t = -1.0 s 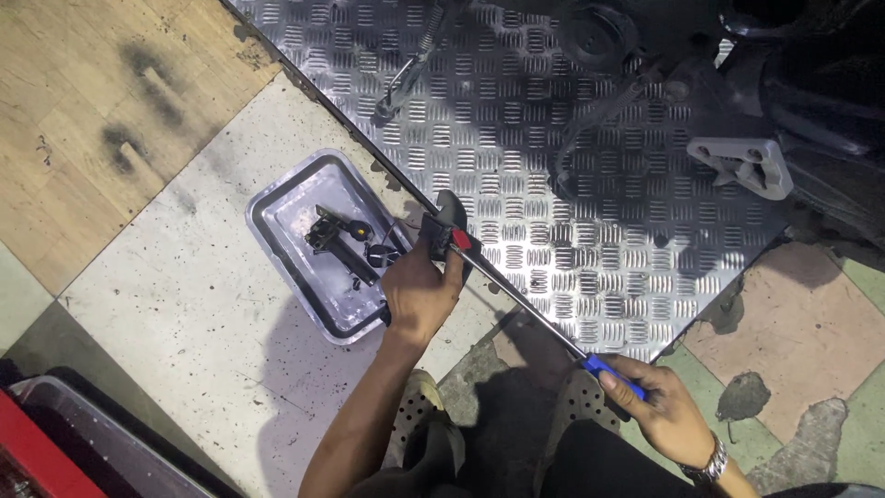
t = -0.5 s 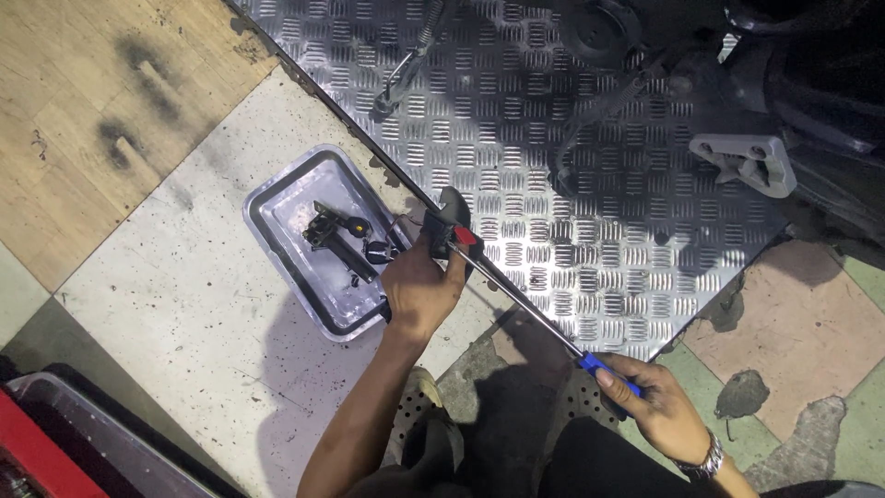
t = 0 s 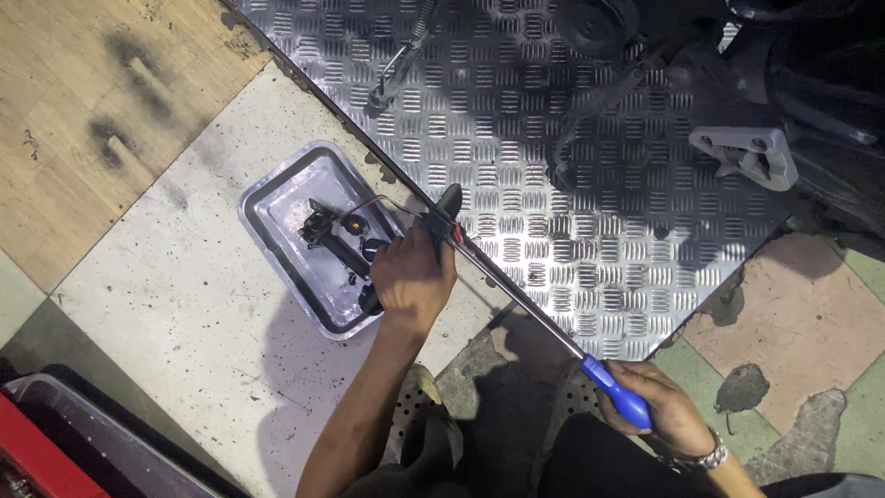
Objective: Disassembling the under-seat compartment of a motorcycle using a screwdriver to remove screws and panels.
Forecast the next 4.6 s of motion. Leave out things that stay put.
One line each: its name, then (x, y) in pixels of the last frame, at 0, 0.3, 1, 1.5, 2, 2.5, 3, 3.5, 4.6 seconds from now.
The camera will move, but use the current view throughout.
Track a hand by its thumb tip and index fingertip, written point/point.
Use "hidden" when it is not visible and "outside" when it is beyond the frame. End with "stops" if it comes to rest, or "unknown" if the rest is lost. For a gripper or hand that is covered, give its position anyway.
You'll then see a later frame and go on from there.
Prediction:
long screwdriver with blue handle: (550, 328) (551, 328) (550, 316) (546, 317) (543, 318) (544, 315) (529, 334) (429, 304) (351, 290)
black plastic part with red switch and wires: (434, 231) (435, 235) (431, 235) (427, 234) (430, 237) (442, 242) (436, 259) (319, 267) (315, 283)
left hand: (447, 236)/(422, 219) (450, 239)/(430, 232) (448, 237)/(427, 243) (443, 238)/(423, 241) (445, 238)/(422, 237) (457, 241)/(435, 235) (449, 267)/(429, 257) (338, 276)/(302, 264) (326, 297)/(305, 297)
right hand: (614, 372)/(603, 404) (609, 366)/(593, 404) (603, 356)/(603, 345) (606, 355)/(597, 367) (604, 344)/(593, 378) (577, 357)/(587, 345) (523, 344)/(527, 340) (416, 310)/(420, 310) (338, 295)/(339, 281)

